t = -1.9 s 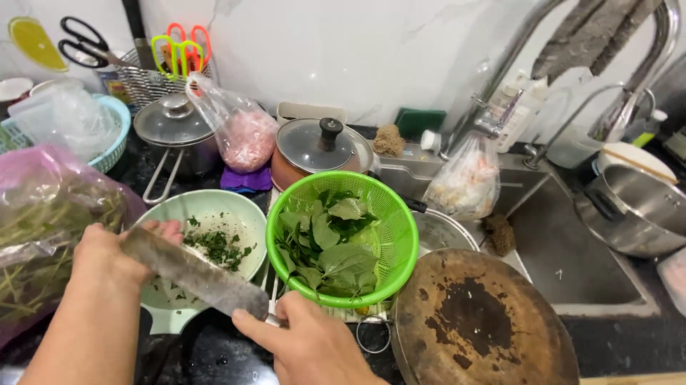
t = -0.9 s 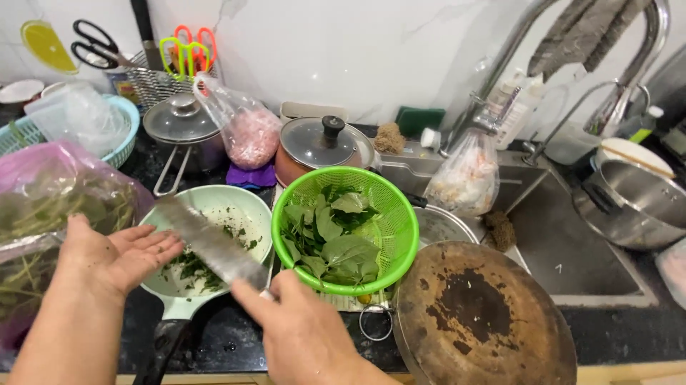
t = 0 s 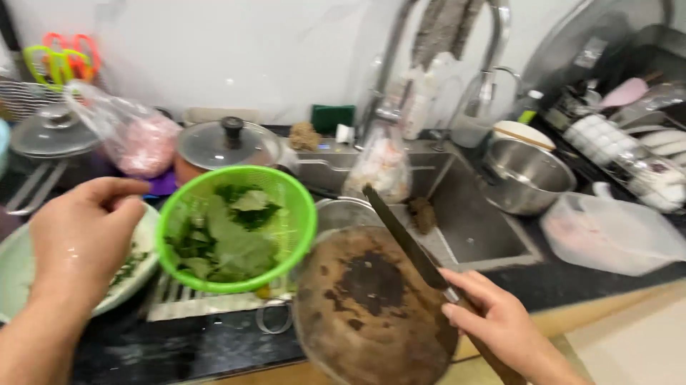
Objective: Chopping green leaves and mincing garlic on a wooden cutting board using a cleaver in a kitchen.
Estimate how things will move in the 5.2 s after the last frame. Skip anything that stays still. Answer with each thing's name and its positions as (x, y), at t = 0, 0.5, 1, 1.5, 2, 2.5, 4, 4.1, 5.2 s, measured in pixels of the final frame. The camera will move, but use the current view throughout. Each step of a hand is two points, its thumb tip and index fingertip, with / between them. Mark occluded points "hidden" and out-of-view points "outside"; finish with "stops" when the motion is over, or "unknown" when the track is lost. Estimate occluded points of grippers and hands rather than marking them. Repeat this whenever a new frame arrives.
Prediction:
steel cleaver: (413, 246) (420, 304) (424, 302) (397, 329) (379, 337) (376, 309) (130, 256) (104, 239) (113, 260)
left hand: (136, 208)/(149, 196) (353, 279)/(355, 281) (329, 290)/(334, 282) (317, 283)/(321, 271) (326, 299)/(332, 281) (307, 291)/(307, 271) outside/(61, 242) outside/(56, 243) outside/(25, 243)
right hand: (443, 310)/(433, 275) (472, 352)/(451, 319) (468, 343)/(446, 311) (450, 384)/(433, 351) outside/(412, 359) (417, 361)/(409, 324) (172, 317)/(142, 280) (150, 317)/(124, 279) (112, 340)/(127, 285)

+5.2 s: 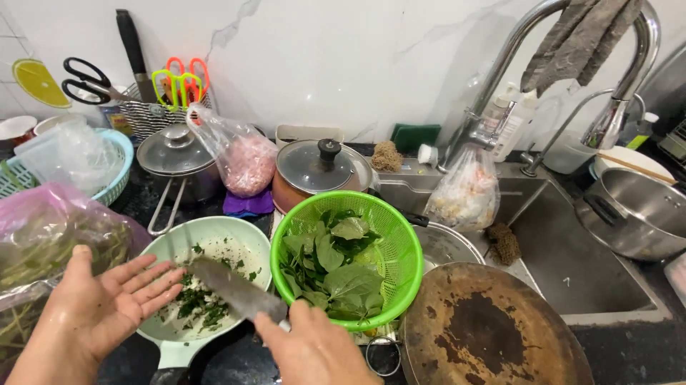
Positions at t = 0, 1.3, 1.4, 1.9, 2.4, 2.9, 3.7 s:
steel cleaver: (242, 292) (245, 290) (225, 273) (240, 267) (240, 273) (246, 278) (217, 283)
left hand: (76, 242)/(153, 257) (171, 323)/(183, 288) (167, 321)/(184, 280) (152, 312)/(176, 269) (163, 289)/(177, 252) (151, 261)/(165, 253) (42, 215)/(128, 237)
right hand: (246, 378)/(251, 318) (292, 360)/(254, 313) (282, 355)/(245, 309) (287, 346)/(254, 300) (275, 363)/(253, 318) (282, 357)/(260, 307) (252, 368)/(234, 320)

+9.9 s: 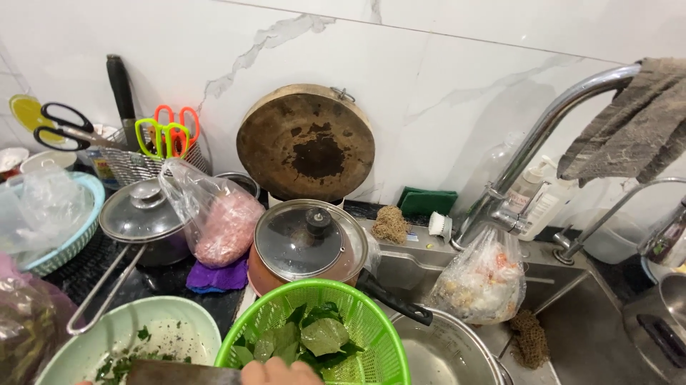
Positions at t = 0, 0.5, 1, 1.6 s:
steel cleaver: hidden hidden (344, 300) (627, 373)

